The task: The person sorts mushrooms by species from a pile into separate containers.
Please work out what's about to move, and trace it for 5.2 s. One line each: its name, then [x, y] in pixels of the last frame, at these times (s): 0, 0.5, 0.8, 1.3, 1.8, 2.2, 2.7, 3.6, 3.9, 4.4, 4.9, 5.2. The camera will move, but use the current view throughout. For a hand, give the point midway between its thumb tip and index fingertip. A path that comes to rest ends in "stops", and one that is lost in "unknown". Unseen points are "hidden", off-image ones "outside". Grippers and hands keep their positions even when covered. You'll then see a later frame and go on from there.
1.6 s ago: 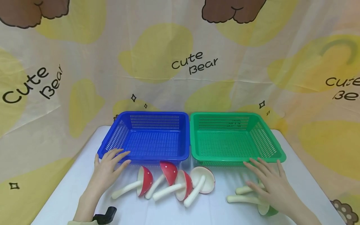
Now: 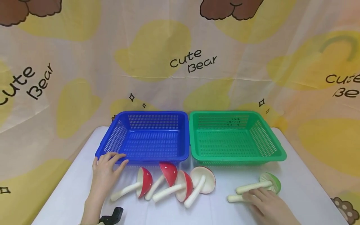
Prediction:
green-capped toy mushroom: [252, 200] [251, 199] [251, 198] [253, 197] [252, 188] [242, 178] [220, 167] [183, 145] [174, 142] [162, 140] [158, 146] [159, 149]
right hand: [244, 203] [242, 213] [243, 213] [246, 212] [250, 191] [243, 180] [220, 169] [182, 147] [173, 144] [161, 141] [158, 147] [158, 150]

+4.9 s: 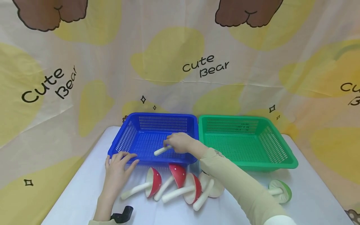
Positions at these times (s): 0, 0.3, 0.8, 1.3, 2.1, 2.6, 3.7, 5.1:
green-capped toy mushroom: [168, 147] [169, 150] [170, 153] [168, 147] [160, 137] stops
right hand: [168, 148] [168, 151] [169, 153] [172, 148] [190, 148] [205, 154] [238, 176] [260, 194]

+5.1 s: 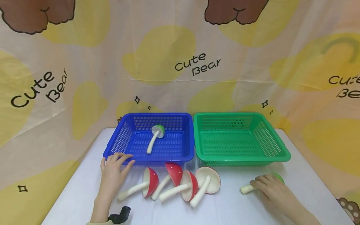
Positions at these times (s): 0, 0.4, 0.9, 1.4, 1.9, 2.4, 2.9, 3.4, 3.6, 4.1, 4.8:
green-capped toy mushroom: [264, 184] [263, 181] [261, 180] [254, 179] [242, 173] [224, 159] [206, 144] [187, 138] [183, 138] [176, 140] [173, 143]
right hand: [255, 188] [250, 184] [252, 184] [247, 184] [234, 179] [217, 167] [198, 151] [181, 144] [176, 144] [170, 146] [167, 150]

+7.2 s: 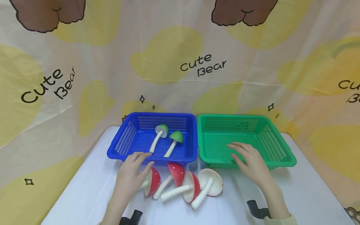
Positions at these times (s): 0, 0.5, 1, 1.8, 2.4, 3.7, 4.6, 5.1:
red-capped toy mushroom: [208, 186] [208, 186] [208, 186] [208, 186] [209, 184] [223, 186] [228, 164] [234, 149]
left hand: [150, 160] [172, 167] [195, 178] [214, 190] [214, 188] [224, 194] [226, 167] [229, 150]
right hand: [228, 151] [246, 156] [257, 161] [263, 164] stops

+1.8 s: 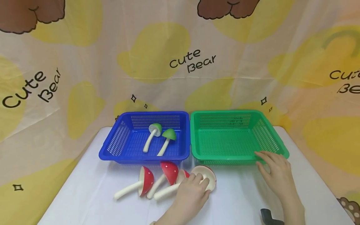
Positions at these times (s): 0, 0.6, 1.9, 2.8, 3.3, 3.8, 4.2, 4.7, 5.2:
red-capped toy mushroom: [201, 182] [201, 182] [214, 183] [218, 161] [223, 146] [227, 139] [226, 142] [226, 146] [225, 147]
left hand: [206, 187] [206, 185] [215, 191] [217, 163] [220, 147] [224, 140] [225, 143] [226, 147] [222, 147]

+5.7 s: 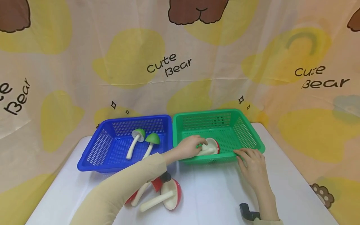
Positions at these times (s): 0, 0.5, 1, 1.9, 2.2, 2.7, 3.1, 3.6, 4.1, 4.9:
red-capped toy mushroom: [164, 197] [164, 197] [164, 197] [164, 197] [169, 197] [170, 197] [178, 194] [183, 181] [188, 164] [195, 142]
left hand: [202, 147] [203, 156] [197, 172] [183, 197] [180, 198] [178, 201] [186, 198] [194, 181] [198, 163] [204, 136]

